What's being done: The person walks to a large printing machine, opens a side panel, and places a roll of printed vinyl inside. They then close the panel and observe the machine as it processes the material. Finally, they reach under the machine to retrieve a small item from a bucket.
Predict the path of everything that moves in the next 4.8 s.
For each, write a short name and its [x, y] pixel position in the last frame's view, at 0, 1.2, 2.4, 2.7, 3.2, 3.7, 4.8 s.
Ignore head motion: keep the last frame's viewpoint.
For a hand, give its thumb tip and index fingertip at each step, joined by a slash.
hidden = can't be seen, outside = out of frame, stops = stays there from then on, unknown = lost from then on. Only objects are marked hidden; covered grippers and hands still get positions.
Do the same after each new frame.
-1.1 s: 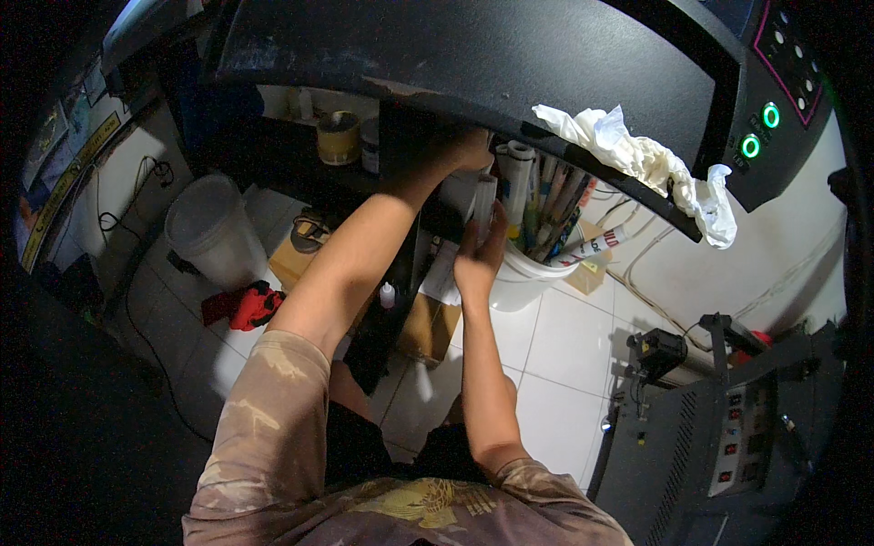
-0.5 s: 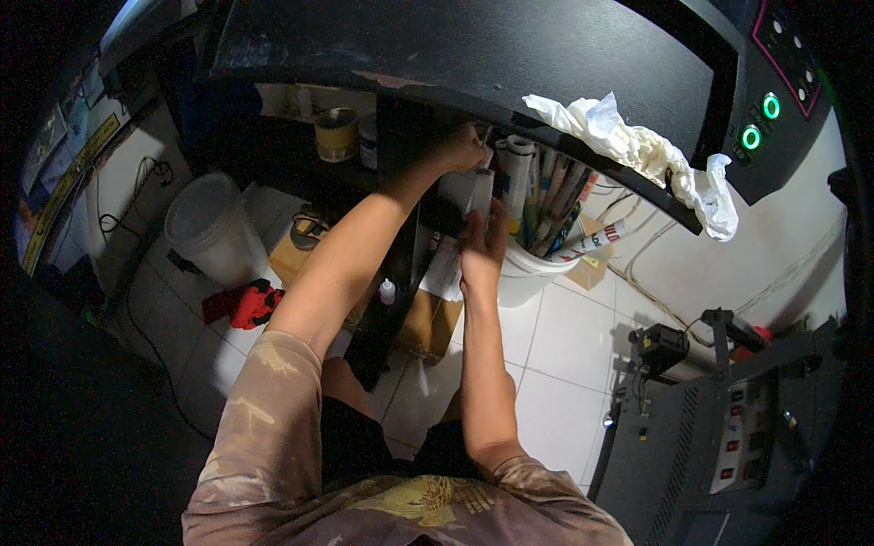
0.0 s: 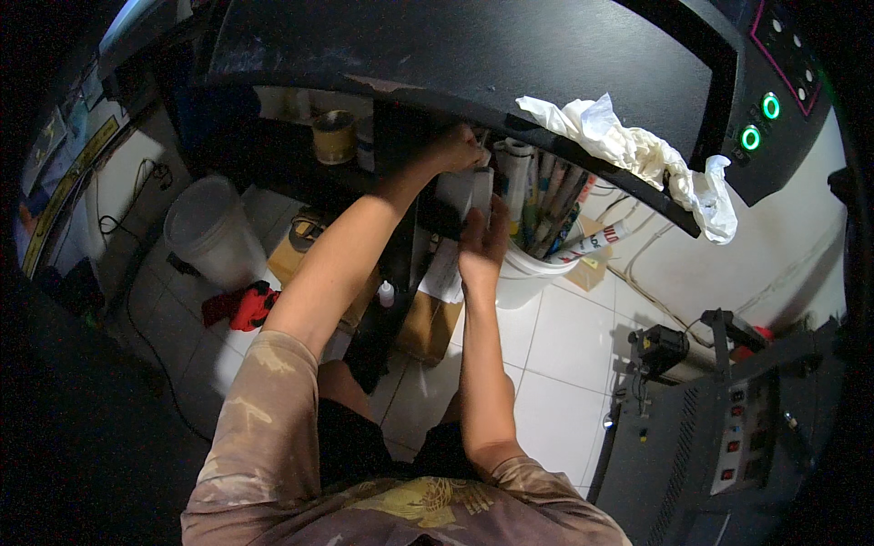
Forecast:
large clear plastic syringe: [481, 201] [490, 203] [484, 196] [480, 194] [474, 194] [478, 198] [453, 204]
left hand: [485, 155]/[469, 160] [493, 154]/[475, 158] [492, 149]/[478, 154] [491, 150]/[476, 155] [491, 151]/[478, 149] [484, 148]/[468, 165] [345, 297]/[404, 281]
right hand: [477, 213]/[487, 197] [488, 209]/[492, 199] [486, 198]/[497, 186] [488, 195]/[477, 188] [485, 201]/[467, 185] [479, 205]/[476, 196] [572, 260]/[570, 247]

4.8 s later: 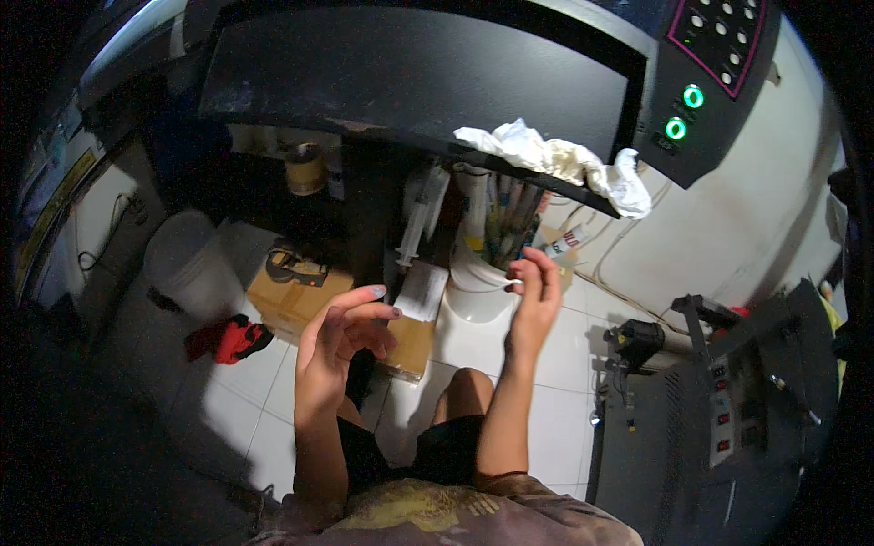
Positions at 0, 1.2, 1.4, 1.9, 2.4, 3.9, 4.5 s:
crumpled white tissue piece: [617, 182] [479, 334] [434, 342] [417, 343] [382, 334] [373, 354] [374, 361]
left hand: [328, 307]/[377, 292] [339, 335]/[400, 312] [336, 337]/[390, 304] [392, 362]/[385, 314] [368, 379]/[334, 337] [327, 396]/[356, 369] [392, 414]/[366, 367]
right hand: [529, 262]/[527, 251] [487, 355]/[499, 337] [433, 354]/[438, 337] [418, 332]/[415, 321] [381, 327]/[379, 327] [379, 339]/[364, 350] [370, 361]/[361, 362]

